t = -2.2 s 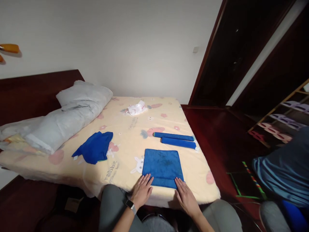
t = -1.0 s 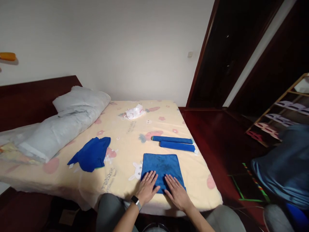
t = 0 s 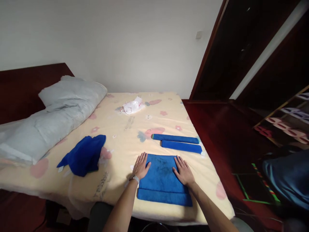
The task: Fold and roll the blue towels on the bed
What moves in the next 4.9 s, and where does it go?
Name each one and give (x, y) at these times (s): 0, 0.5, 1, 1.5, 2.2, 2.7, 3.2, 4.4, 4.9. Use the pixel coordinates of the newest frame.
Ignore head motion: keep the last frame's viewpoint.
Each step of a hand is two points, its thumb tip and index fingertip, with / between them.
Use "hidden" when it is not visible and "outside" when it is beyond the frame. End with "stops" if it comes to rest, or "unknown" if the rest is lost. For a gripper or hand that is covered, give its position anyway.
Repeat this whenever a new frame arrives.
teal-blue towel: (163, 179) (164, 179) (163, 180) (164, 186) (164, 183) stops
left hand: (150, 162)/(148, 153) (141, 204)/(146, 191) (145, 199)/(153, 191) (141, 207)/(150, 200) (140, 191)/(141, 186) (154, 203)/(158, 192) (160, 209)/(162, 194) (152, 199)/(154, 185) (146, 196)/(158, 188)
right hand: (174, 166)/(175, 157) (195, 216)/(190, 200) (189, 203)/(180, 192) (190, 216)/(183, 203) (188, 200)/(188, 192) (183, 204)/(176, 192) (176, 207)/(174, 193) (182, 201)/(177, 187) (184, 199)/(174, 189)

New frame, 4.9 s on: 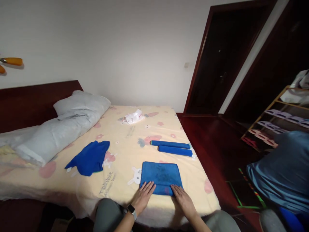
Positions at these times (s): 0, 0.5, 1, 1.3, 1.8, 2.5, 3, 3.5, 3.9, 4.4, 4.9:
teal-blue towel: (161, 177) (162, 185) (162, 186) (164, 189) (164, 184) (163, 185) (163, 184) (163, 184) (163, 181) stops
left hand: (146, 193)/(156, 185) (144, 201)/(156, 194) (139, 201)/(151, 196) (140, 202)/(148, 194) (142, 188)/(140, 181) (157, 194)/(158, 186) (155, 198)/(156, 184) (145, 197)/(152, 186) (146, 188)/(148, 183) (145, 180)/(144, 176) (145, 178)/(145, 173)
right hand: (179, 194)/(170, 185) (184, 207)/(173, 196) (186, 205)/(179, 198) (187, 208)/(182, 198) (186, 194)/(185, 189) (180, 194)/(178, 185) (176, 200)/(174, 187) (182, 198)/(176, 189) (181, 190)/(180, 182) (180, 185)/(182, 179) (180, 181)/(181, 176)

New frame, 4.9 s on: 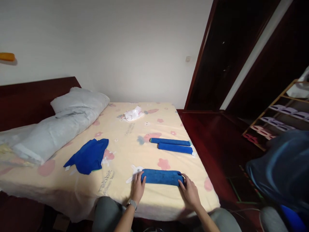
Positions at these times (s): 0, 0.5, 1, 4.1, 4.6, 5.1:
teal-blue towel: (163, 177) (162, 176) (163, 174) (175, 143) stops
royal blue towel: (88, 157) (88, 157) (88, 157) (85, 158) (135, 189) (138, 186)
left hand: (144, 176)/(144, 171) (155, 187)/(159, 177) (151, 176)/(151, 172) (82, 164)/(82, 163) (158, 201)/(162, 198) (132, 200)/(134, 191)
right hand: (180, 180)/(181, 175) (173, 187)/(169, 176) (176, 178)/(173, 173) unknown

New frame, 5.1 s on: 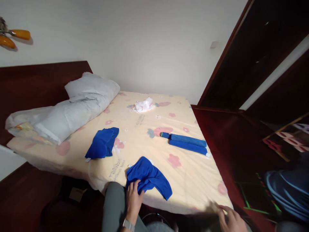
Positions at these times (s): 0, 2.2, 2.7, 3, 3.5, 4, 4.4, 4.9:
royal blue towel: (148, 177) (177, 179) (168, 155) (167, 168) (167, 171) stops
left hand: (141, 189)/(143, 181) (125, 143)/(129, 142) (120, 160)/(124, 157) (122, 172)/(127, 169) (120, 176)/(124, 175) (118, 179)/(122, 180) (166, 191)/(170, 188) (236, 202)/(242, 203)
right hand: (209, 209)/(208, 207) (245, 165)/(250, 167) (219, 177)/(219, 179) unknown

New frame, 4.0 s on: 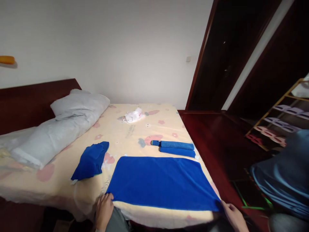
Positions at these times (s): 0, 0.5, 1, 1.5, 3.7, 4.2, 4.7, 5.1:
royal blue towel: (160, 182) (161, 184) (161, 184) (154, 179) hidden hidden (163, 181) (161, 180)
left hand: (108, 199)/(113, 201) (160, 204)/(163, 200) (226, 202)/(233, 202) (165, 199)/(165, 191) unknown
right hand: (219, 199)/(225, 206) (203, 167)/(204, 168) (199, 161)/(197, 159) (176, 151)/(175, 151) unknown

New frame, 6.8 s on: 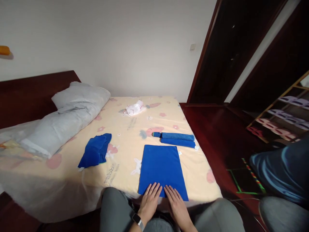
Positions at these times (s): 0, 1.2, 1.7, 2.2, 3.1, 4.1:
left hand: (156, 198)/(163, 187) (140, 181)/(142, 179) (139, 180)/(140, 177) (139, 181)/(141, 179) (155, 195)/(160, 186) (141, 187)/(148, 179)
right hand: (174, 203)/(164, 188) (186, 185)/(184, 186) (184, 185)/(185, 186) (186, 186)/(186, 183) (172, 196)/(166, 184) (185, 193)/(177, 182)

